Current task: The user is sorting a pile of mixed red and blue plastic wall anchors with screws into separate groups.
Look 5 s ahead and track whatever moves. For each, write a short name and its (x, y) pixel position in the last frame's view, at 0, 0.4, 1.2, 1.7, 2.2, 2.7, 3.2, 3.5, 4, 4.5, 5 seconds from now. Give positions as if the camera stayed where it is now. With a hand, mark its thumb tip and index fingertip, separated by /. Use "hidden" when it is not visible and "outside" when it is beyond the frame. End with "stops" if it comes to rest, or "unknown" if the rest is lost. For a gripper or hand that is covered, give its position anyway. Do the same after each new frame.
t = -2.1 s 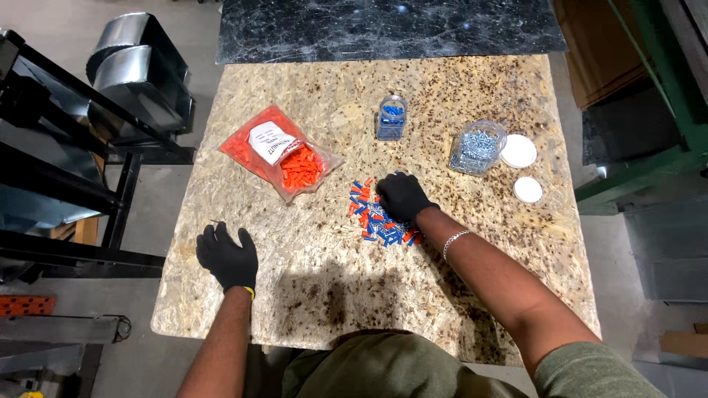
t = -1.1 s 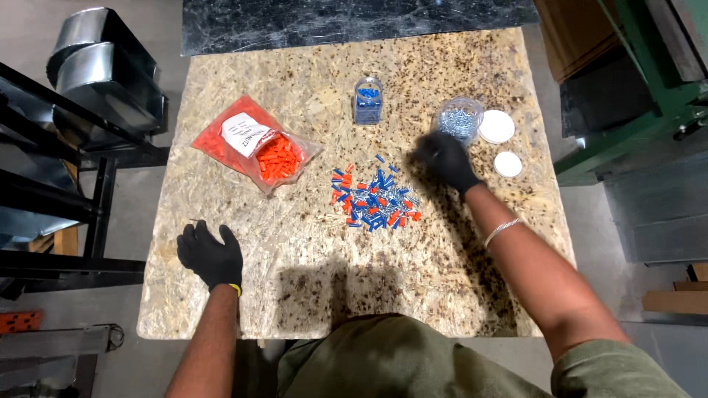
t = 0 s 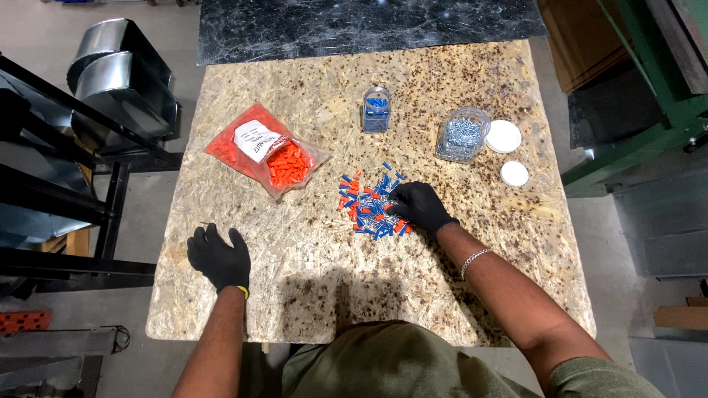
small silver screw: hidden hidden hidden (392, 196) (397, 186) (469, 125) hidden hidden hidden hidden hidden
small silver screw: hidden hidden hidden hidden hidden hidden hidden hidden (371, 202) (468, 128) hidden
right hand: (386, 210)/(391, 197) (382, 193)/(392, 174) (398, 197)/(402, 189) (392, 200)/(392, 199) (407, 179)/(404, 187) (463, 125)/(465, 134) (374, 204)/(374, 202) (368, 210)/(362, 201) (370, 207)/(371, 202) (457, 125)/(462, 119) (401, 180)/(400, 172)

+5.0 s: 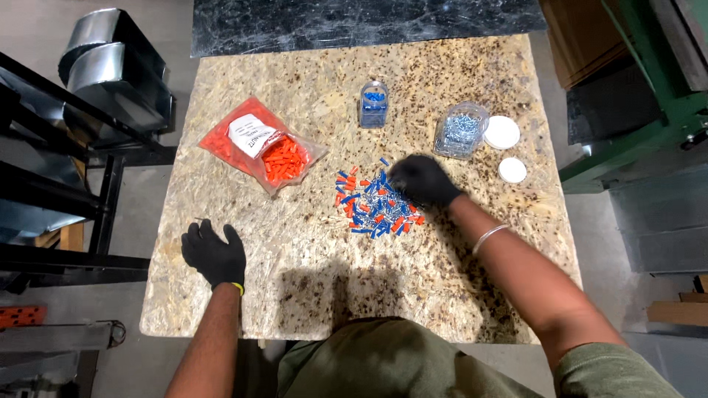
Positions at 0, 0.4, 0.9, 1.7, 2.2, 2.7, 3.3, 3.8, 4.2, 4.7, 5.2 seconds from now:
small silver screw: hidden hidden (379, 186) (392, 176) (452, 124) hidden hidden hidden hidden hidden hidden
small silver screw: hidden hidden hidden hidden hidden hidden (415, 161) (459, 122) hidden hidden hidden
small silver screw: hidden hidden hidden hidden hidden hidden hidden hidden hidden (374, 186) (472, 113)
right hand: (397, 176)/(397, 168) (369, 204)/(367, 200) (385, 186)/(374, 182) (399, 172)/(395, 171) (441, 128)/(444, 120) (374, 200)/(374, 198) (418, 156)/(411, 155) (440, 127)/(441, 121) (368, 200)/(371, 197) (377, 183)/(376, 183) (467, 115)/(468, 111)

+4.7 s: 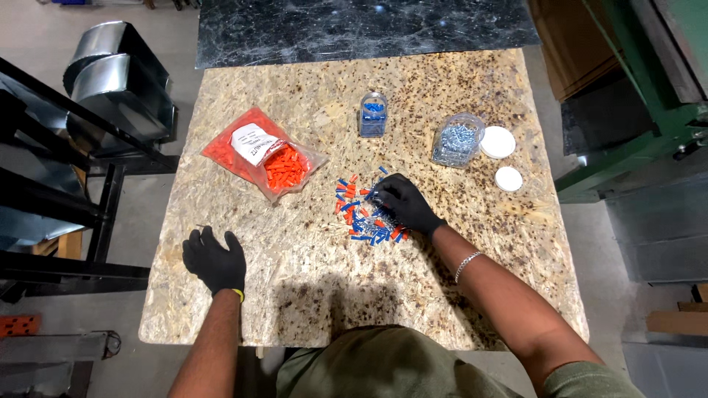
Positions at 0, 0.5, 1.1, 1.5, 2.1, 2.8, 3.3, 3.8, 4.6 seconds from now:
small silver screw: (375, 193) (470, 123) hidden hidden hidden hidden hidden hidden hidden
small silver screw: hidden hidden hidden (396, 190) (469, 122) hidden hidden hidden hidden
small silver screw: hidden hidden hidden hidden hidden hidden (385, 195) (407, 174) hidden
right hand: (378, 190)/(377, 190) (465, 125)/(466, 121) (392, 209)/(394, 207) (398, 187)/(404, 189) (471, 114)/(469, 111) (381, 212)/(384, 207) (385, 196)/(384, 193) (409, 173)/(406, 174) (381, 198)/(379, 196)

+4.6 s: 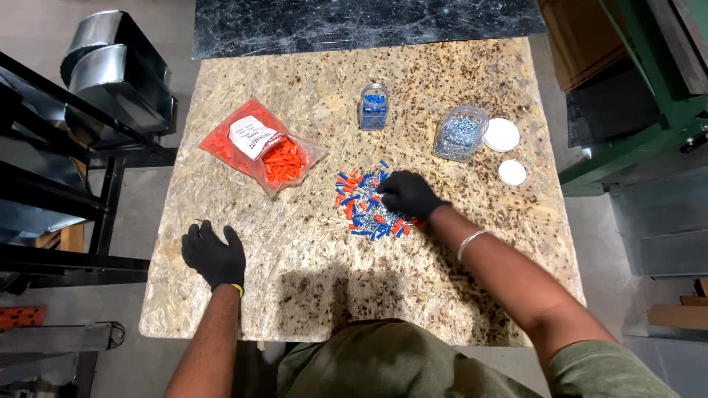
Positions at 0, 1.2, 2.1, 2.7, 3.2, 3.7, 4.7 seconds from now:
right hand: (382, 192)/(380, 190) (383, 193)/(379, 188) (395, 173)/(394, 166) (381, 193)/(378, 185) (391, 188)/(392, 161) (463, 129)/(475, 90) (371, 193)/(373, 186)

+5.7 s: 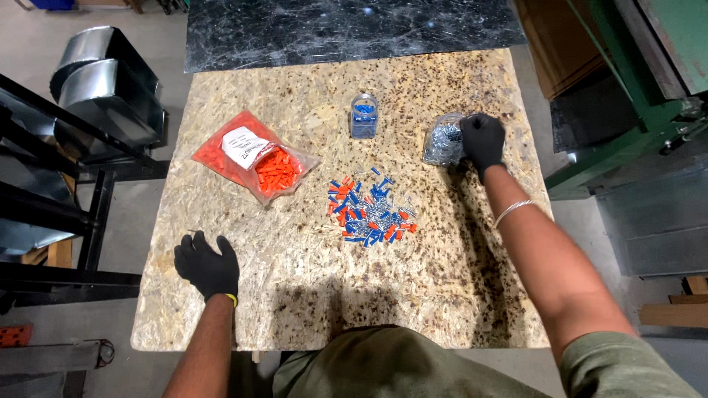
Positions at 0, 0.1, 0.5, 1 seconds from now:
right hand: (459, 118)/(460, 130) (459, 121)/(461, 127) (365, 173)/(365, 171) (358, 178)/(357, 177)

